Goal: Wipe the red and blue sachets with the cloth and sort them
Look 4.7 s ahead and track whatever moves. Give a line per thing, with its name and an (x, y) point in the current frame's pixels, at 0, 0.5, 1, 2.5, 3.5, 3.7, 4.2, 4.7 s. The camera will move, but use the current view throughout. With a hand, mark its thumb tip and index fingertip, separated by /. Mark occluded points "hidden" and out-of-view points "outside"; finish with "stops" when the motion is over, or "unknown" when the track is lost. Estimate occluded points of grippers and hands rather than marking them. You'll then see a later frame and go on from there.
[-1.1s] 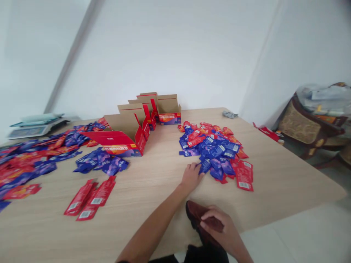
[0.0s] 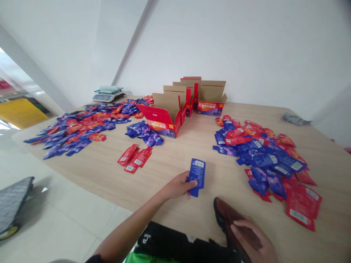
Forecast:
dark reddish-brown cloth: (233, 226) (234, 223) (232, 221) (233, 222) (235, 218) (225, 196) (188, 176) (182, 200)
blue sachet: (196, 175) (187, 199) stops
left hand: (200, 182)/(197, 185) (185, 211)/(184, 189) (197, 251)/(201, 227) (193, 216)/(190, 204) (185, 234)/(188, 222) (186, 243)/(191, 233) (183, 238)/(191, 232) (185, 241)/(192, 233)
right hand: (234, 230)/(235, 225) (235, 227)/(237, 224) (235, 222)/(238, 220) (235, 224)/(236, 219) (236, 216)/(240, 211) (223, 196)/(226, 192) (191, 180)/(189, 179) (185, 209)/(182, 206)

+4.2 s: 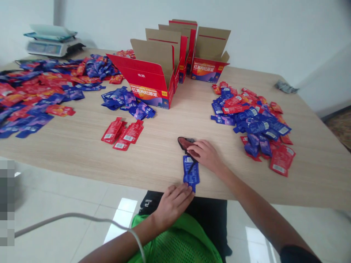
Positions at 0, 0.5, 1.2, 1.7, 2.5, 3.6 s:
dark reddish-brown cloth: (189, 148) (184, 171) (186, 167) (188, 167) (189, 173) (188, 155)
right hand: (191, 152)/(189, 150) (188, 178)/(186, 176) (189, 172)/(186, 170) (193, 173)/(189, 169) (194, 177)/(189, 173) (190, 159)/(187, 157)

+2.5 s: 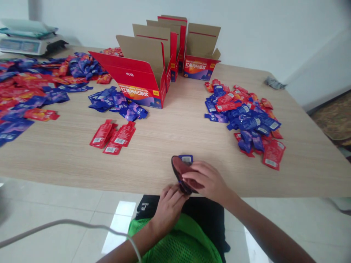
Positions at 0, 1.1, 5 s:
dark reddish-brown cloth: (184, 175) (183, 155) hidden
blue sachet: (186, 168) (186, 172) (110, 102)
left hand: (185, 199)/(192, 193) (186, 200)/(191, 194) (123, 109)/(115, 99)
right hand: (189, 178)/(184, 174) (185, 159)/(182, 157) unknown

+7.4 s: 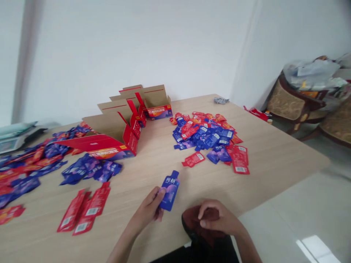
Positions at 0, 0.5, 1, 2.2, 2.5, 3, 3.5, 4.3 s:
dark reddish-brown cloth: (199, 223) (197, 215) (156, 219) (154, 188) (156, 224) (153, 205) (152, 184) (157, 177)
blue sachet: (169, 191) (166, 218) (165, 216) (164, 220) (161, 220) (164, 224) (163, 221) (159, 222)
left hand: (165, 190)/(164, 200) (163, 239)/(163, 218) (173, 258)/(178, 245) (171, 257)/(175, 246) (169, 257)/(175, 247) (171, 258)/(175, 246) (170, 257)/(175, 245) (171, 258)/(172, 242)
right hand: (201, 225)/(199, 219) (200, 213)/(201, 210) (160, 228)/(158, 224) (156, 195)/(152, 191) (160, 232)/(157, 233) (157, 214)/(151, 210) (154, 186)/(151, 185) (157, 181)/(156, 177)

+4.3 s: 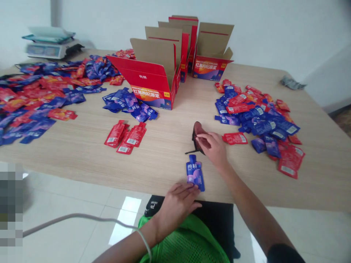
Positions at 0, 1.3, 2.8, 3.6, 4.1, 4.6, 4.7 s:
dark reddish-brown cloth: (200, 137) (233, 165) (183, 177) (194, 153) (184, 177) (205, 149) (189, 170)
blue sachet: (195, 175) (197, 165) (196, 168) (194, 176) (195, 169) (194, 176) (196, 167)
left hand: (201, 204)/(201, 193) (194, 176)/(194, 160) (185, 199)/(193, 196) (185, 199)/(194, 193) stops
right hand: (199, 140)/(198, 137) (236, 165)/(238, 163) (186, 187)/(182, 184) (198, 160)/(195, 157) (190, 185)/(185, 183) (205, 158)/(203, 153) (193, 180)/(190, 176)

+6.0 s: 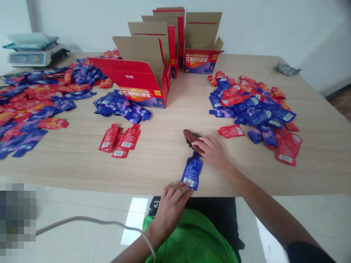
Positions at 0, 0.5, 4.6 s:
dark reddish-brown cloth: (193, 142) (227, 156) hidden
blue sachet: (192, 172) (192, 176) (111, 112)
left hand: (188, 200)/(194, 191) (191, 198)/(196, 186) (129, 126)/(128, 123)
right hand: (197, 148)/(194, 145) (228, 155)/(231, 151) unknown

